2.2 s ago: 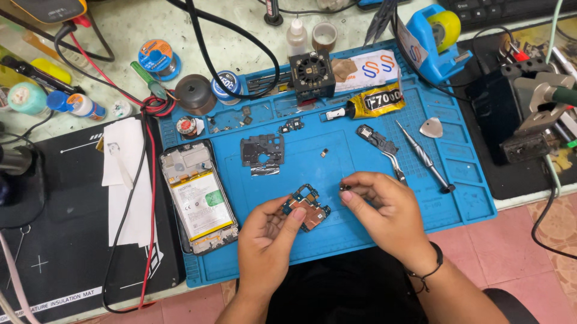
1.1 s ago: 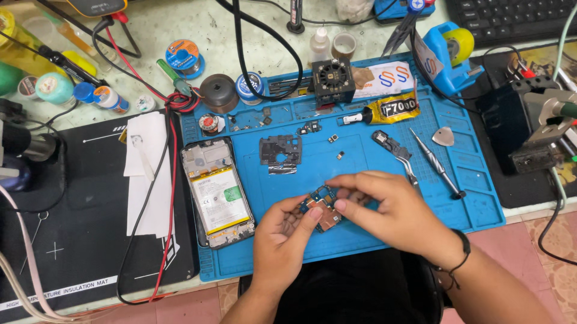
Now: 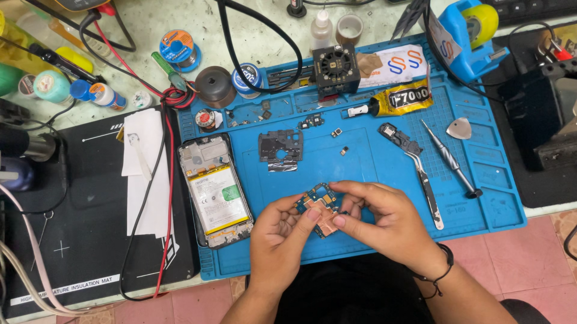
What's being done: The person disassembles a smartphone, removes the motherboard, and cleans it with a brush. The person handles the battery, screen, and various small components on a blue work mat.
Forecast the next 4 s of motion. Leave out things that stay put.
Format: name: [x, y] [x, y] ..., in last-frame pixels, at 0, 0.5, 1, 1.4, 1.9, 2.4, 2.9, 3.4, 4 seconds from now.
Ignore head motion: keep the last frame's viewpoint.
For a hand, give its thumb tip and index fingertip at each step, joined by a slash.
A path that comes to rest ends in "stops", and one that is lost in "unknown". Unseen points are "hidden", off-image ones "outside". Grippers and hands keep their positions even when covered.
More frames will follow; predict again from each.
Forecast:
phone motherboard with copper foil: [322, 210] [323, 210] [324, 206] [323, 203] [326, 205] [331, 207] [330, 203] [346, 200] [347, 204]
left hand: [312, 216]/[307, 196] [312, 216]/[308, 196] [319, 218]/[310, 206] [319, 215]/[311, 205] [316, 217]/[307, 205] [327, 224]/[306, 183] [330, 229]/[302, 177] [321, 224]/[284, 180] [324, 224]/[310, 206]
right hand: [339, 222]/[332, 186] [342, 222]/[336, 188] [344, 210]/[346, 190] [337, 211]/[333, 195] [353, 201]/[357, 179] [353, 211]/[355, 178] [352, 226]/[350, 177] [370, 209]/[361, 177] [412, 180]/[429, 159]

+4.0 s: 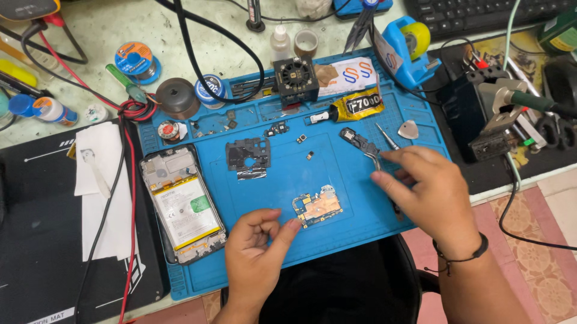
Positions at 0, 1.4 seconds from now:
curved tweezers with black grip: [386, 182] [383, 154]
left hand: [297, 228]/[282, 212] [257, 217]/[242, 202]
right hand: [374, 178]/[386, 158] outside

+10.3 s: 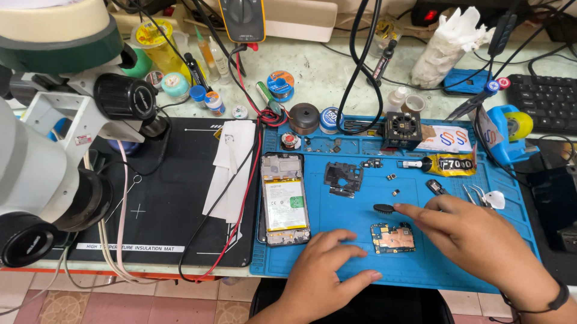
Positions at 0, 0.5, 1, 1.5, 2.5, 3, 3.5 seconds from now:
dark cleaning brush: [388, 209] [402, 205] [411, 261] [400, 259] [445, 228] [411, 249] [437, 231]
left hand: [376, 279]/[362, 256] [377, 274]/[365, 242] [380, 255]/[383, 221] [384, 263]/[386, 243] [393, 281]/[382, 246] [394, 280]/[385, 240] [396, 281]/[387, 238]
right hand: [420, 228]/[396, 204] [431, 230]/[414, 204] [436, 294]/[426, 267] [440, 282]/[426, 259] [461, 260]/[450, 239] [450, 273]/[434, 246] [458, 261]/[448, 243]

